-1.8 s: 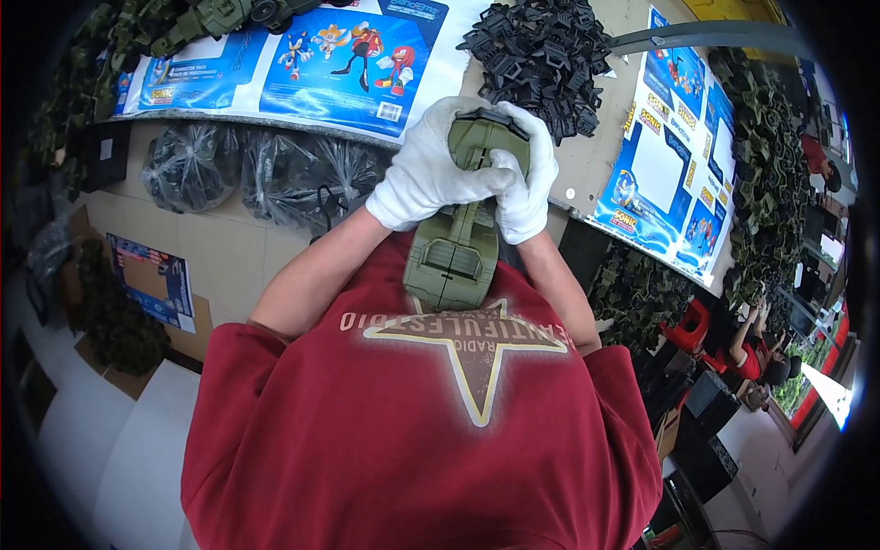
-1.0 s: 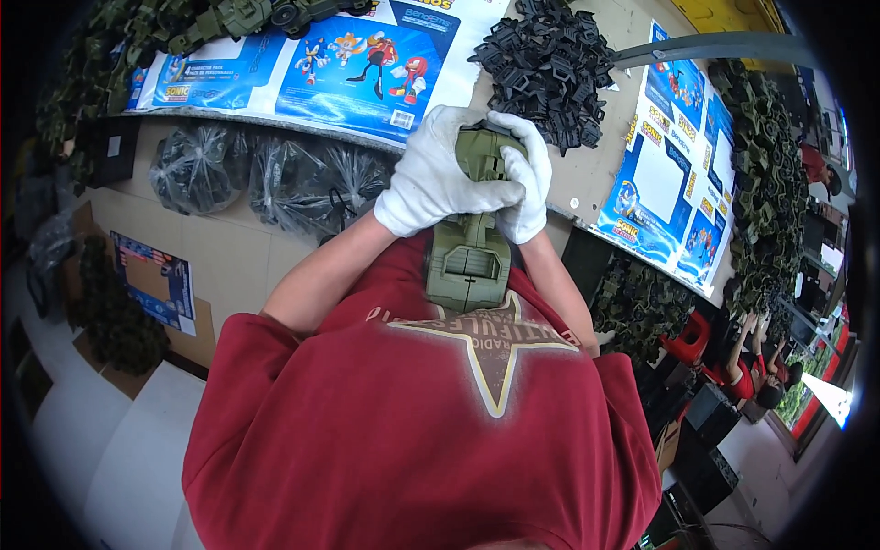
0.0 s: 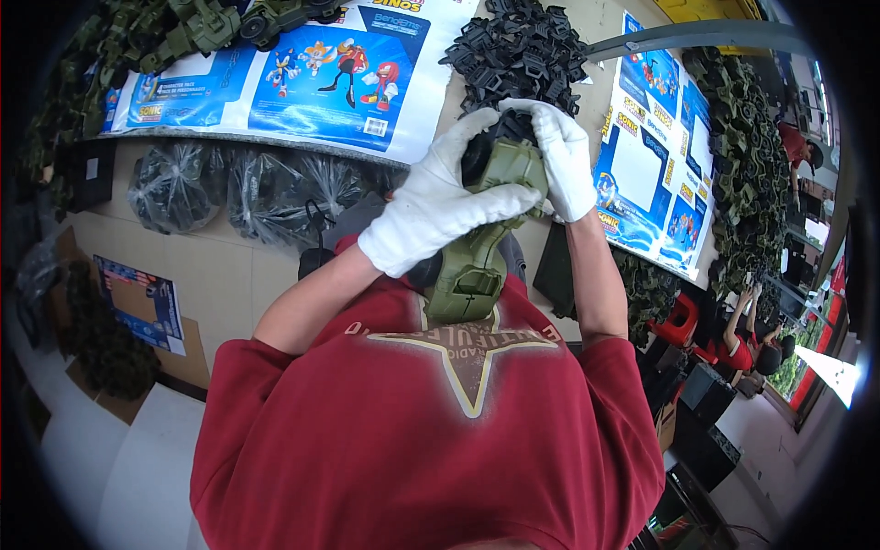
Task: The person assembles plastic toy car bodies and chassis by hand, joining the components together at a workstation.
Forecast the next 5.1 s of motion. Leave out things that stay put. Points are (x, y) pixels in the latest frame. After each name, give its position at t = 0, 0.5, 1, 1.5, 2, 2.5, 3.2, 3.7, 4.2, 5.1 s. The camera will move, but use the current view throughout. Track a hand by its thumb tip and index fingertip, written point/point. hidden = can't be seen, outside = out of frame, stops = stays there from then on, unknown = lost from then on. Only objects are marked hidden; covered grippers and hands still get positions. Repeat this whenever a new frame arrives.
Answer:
green toy jeep: (484, 234) (481, 222) (500, 197) (508, 207) (520, 255) (512, 226) (495, 207) (501, 202) (493, 207) (473, 217)
black plastic grille: (514, 126) (531, 133) (540, 127) (618, 167) (574, 262) (578, 215) (552, 175) (541, 155) (529, 148) (522, 144)
left hand: (520, 196)/(483, 119) (494, 169)/(485, 131) (525, 226)/(477, 94) (537, 256)/(505, 124) (528, 325)/(549, 186) (521, 280)/(520, 166) (548, 231)/(509, 141) (551, 222)/(511, 153) (543, 209)/(516, 164) (537, 193)/(512, 164)
right hand: (529, 113)/(503, 105) (552, 142)/(499, 109) (549, 109)/(535, 89) (663, 144)/(593, 113) (525, 316)/(546, 190) (549, 234)/(551, 167) (549, 208)/(557, 145) (568, 175)/(535, 142) (561, 164)/(529, 142) (548, 160)/(516, 134)

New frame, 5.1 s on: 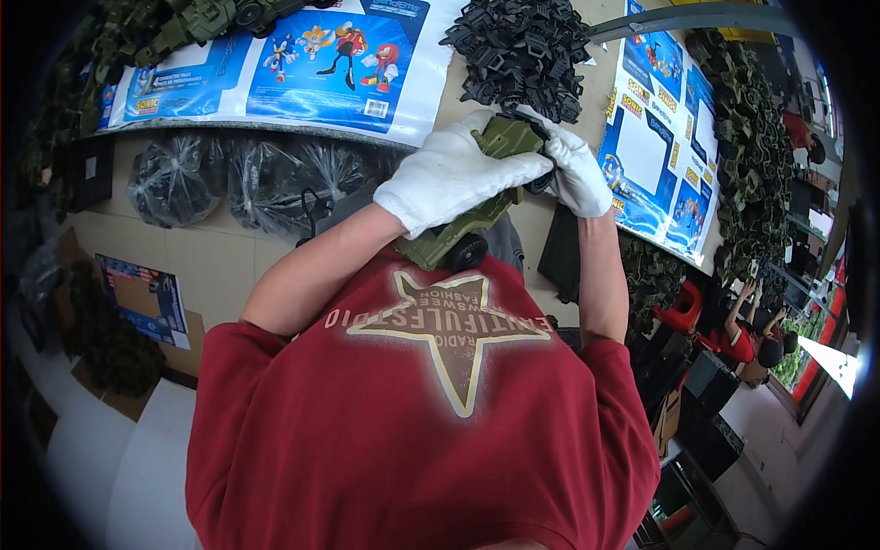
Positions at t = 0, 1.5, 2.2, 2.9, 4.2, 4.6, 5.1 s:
green toy jeep: (478, 195) (447, 210) (486, 135) (705, 147) hidden hidden hidden
black plastic grille: (527, 121) (465, 118) hidden hidden hidden hidden hidden
green toy jeep: hidden hidden hidden hidden (397, 63) (420, 106) (444, 85)
left hand: (544, 169)/(516, 141) (481, 168)/(454, 98) (473, 78)/outside (505, 111)/(493, 107) (316, 74)/(346, 69) (445, 116)/(405, 67) (478, 77)/(456, 44)
right hand: (553, 136)/(520, 112) (473, 155)/(477, 105) (504, 170)/(451, 133) (657, 162)/(629, 146) (488, 54)/(480, 38) (450, 52)/(450, 44) (494, 10)/(501, 7)

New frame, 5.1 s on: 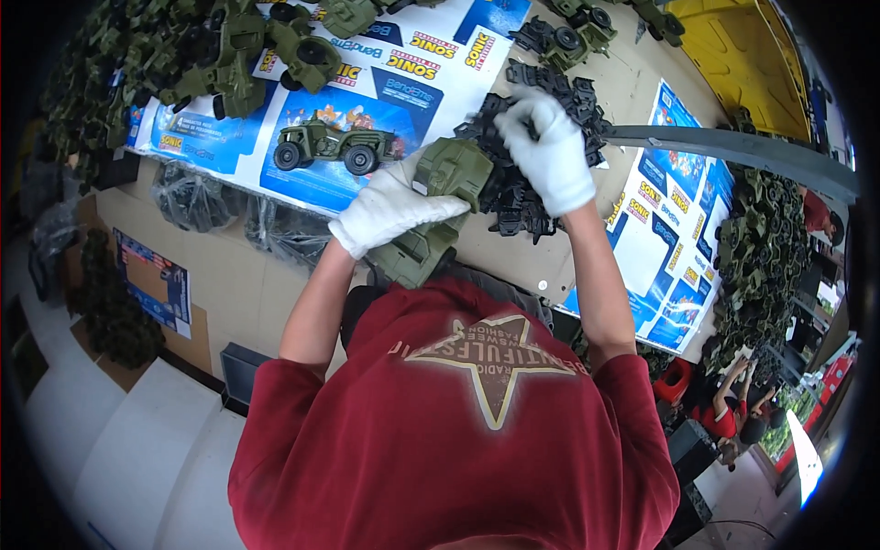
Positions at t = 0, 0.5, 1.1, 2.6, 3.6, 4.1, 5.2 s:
green toy jeep: (433, 209) (472, 252) (478, 251) (566, 249) hidden hidden hidden
green toy jeep: (330, 146) (330, 146) (330, 146) (330, 146) (414, 164) (444, 200) (484, 256)
black plastic grille: (529, 126) (534, 185) (541, 191) hidden hidden hidden hidden
black plastic grille: hidden hidden hidden hidden (521, 111) (528, 126) (557, 197)
left hand: (464, 211)/(456, 156) (509, 252)/(504, 210) (513, 250)/(504, 215) (499, 208)/(488, 136) (442, 147)/(355, 111) (439, 180)/(438, 144) (514, 248)/(518, 218)
right hand: (499, 124)/(509, 118) (545, 202)/(525, 171) (557, 206)/(532, 172) (595, 254)/(577, 226) (503, 108)/(509, 102) (518, 132)/(531, 130) (567, 215)/(551, 178)

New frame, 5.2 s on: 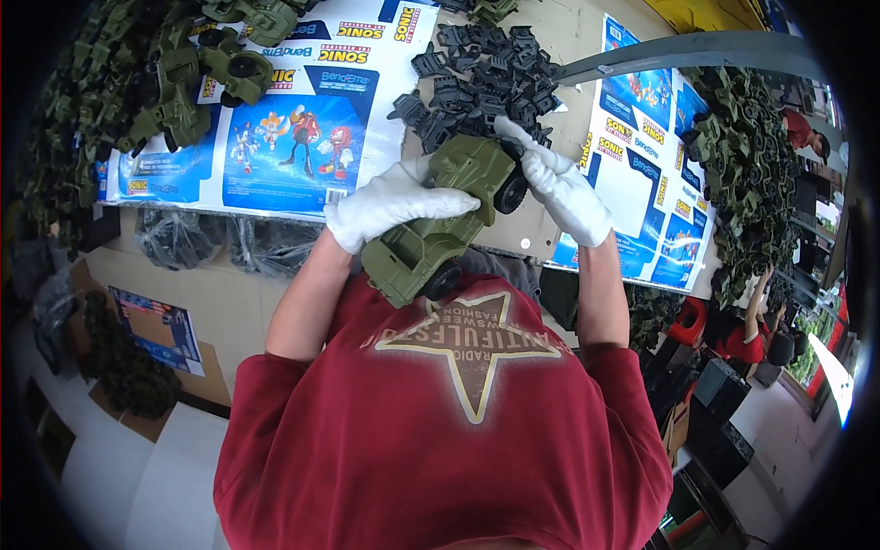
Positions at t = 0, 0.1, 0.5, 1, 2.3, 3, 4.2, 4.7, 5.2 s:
green toy jeep: (443, 220) (444, 221) (458, 231) (517, 232) (669, 136) (693, 106) stops
green toy jeep: hidden hidden hidden hidden outside (475, 196) (491, 212) (504, 223) (525, 245)
black plastic grille: (510, 144) (521, 142) (520, 155) (537, 154) hidden hidden hidden hidden hidden
black plastic grille: hidden hidden hidden hidden hidden hidden (548, 144) (538, 144) (561, 179)
left hand: (472, 205)/(475, 175) (474, 206)/(475, 176) (492, 219)/(492, 188) (541, 221)/(507, 156) (511, 26)/outside (459, 201)/(433, 147) (496, 183)/(482, 157) (515, 198)/(506, 174) (537, 233)/(534, 190)
right hand: (522, 158)/(502, 128) (532, 152)/(509, 121) (539, 168)/(506, 137) (571, 155)/(530, 144) (594, 159)/(606, 150) (469, 148)/(466, 116) (534, 135)/(542, 138) (531, 137)/(539, 134) (576, 199)/(560, 172)

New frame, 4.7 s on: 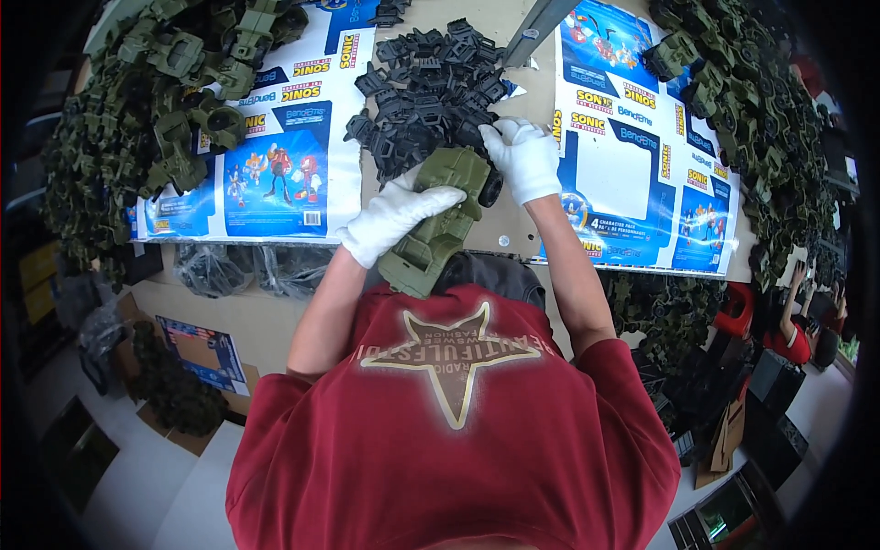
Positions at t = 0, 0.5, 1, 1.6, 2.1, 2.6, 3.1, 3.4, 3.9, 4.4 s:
green toy jeep: (437, 220) (445, 238) (448, 235) (465, 227) (454, 245) (605, 143) (657, 102) stops
green toy jeep: hidden hidden hidden hidden hidden (212, 117) (246, 157) (292, 175) (317, 189) (345, 212)
black plastic grille: (498, 135) (496, 163) (498, 156) (476, 142) (453, 164) hidden hidden hidden hidden hidden
left hand: (455, 193)/(455, 171) (469, 225)/(475, 181) (468, 201)/(471, 185) (486, 202)/(445, 139) (477, 216)/(448, 156) (280, 112)/(244, 124) (243, 182)/(258, 158) (275, 215)/(269, 213) (332, 169)/(306, 147) (366, 194)/(349, 164)
right hand: (486, 129)/(499, 124) (514, 180)/(499, 156) (515, 166)/(493, 146) (503, 138)/(479, 139) (457, 187)/(464, 153) (635, 127)/(656, 123) (514, 166)/(519, 154) (522, 157)/(526, 145) (502, 181)/(517, 152) (517, 177)/(533, 152)

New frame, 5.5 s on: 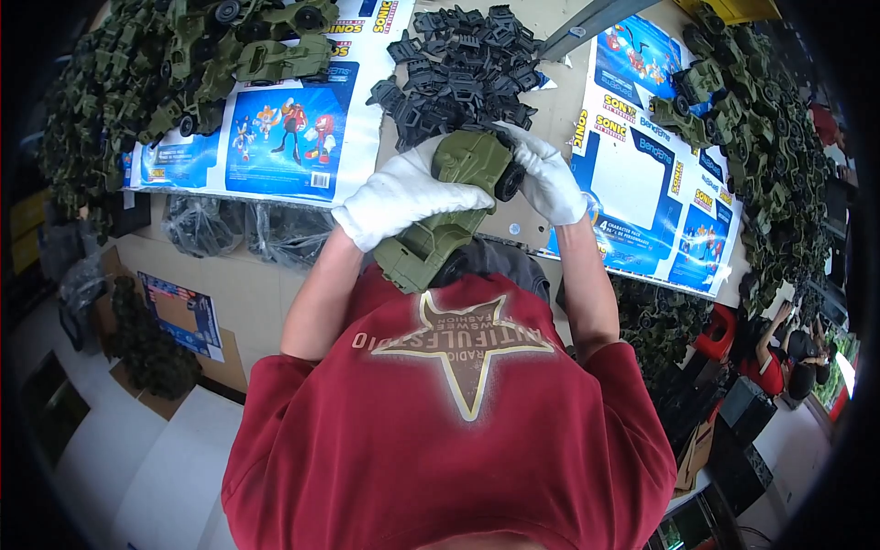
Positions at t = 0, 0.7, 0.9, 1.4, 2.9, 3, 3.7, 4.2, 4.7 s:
green toy jeep: (444, 210) (471, 198) (470, 209) (474, 217) (675, 114) stops
green toy jeep: (283, 60) (283, 60) (283, 60) (283, 60) (400, 179) (414, 189) (467, 213) (473, 205) (465, 215)
black plastic grille: hidden hidden hidden hidden (544, 130) (537, 128) (515, 132) (512, 130) (475, 133)
left hand: (488, 201)/(482, 154) (508, 185)/(482, 133) (486, 167)/(465, 106) (487, 146)/(483, 130) (429, 174)/(410, 128) (442, 181)/(425, 135) (496, 206)/(493, 168) (504, 200)/(492, 159) (474, 152)/(472, 123)
right hand: (523, 150)/(497, 124) (517, 118)/(492, 113) (506, 125)/(490, 115) (499, 158)/(509, 135) (540, 148)/(545, 126) (539, 146)/(536, 123) (543, 147)/(502, 123) (536, 136)/(500, 118) (469, 167)/(484, 125)

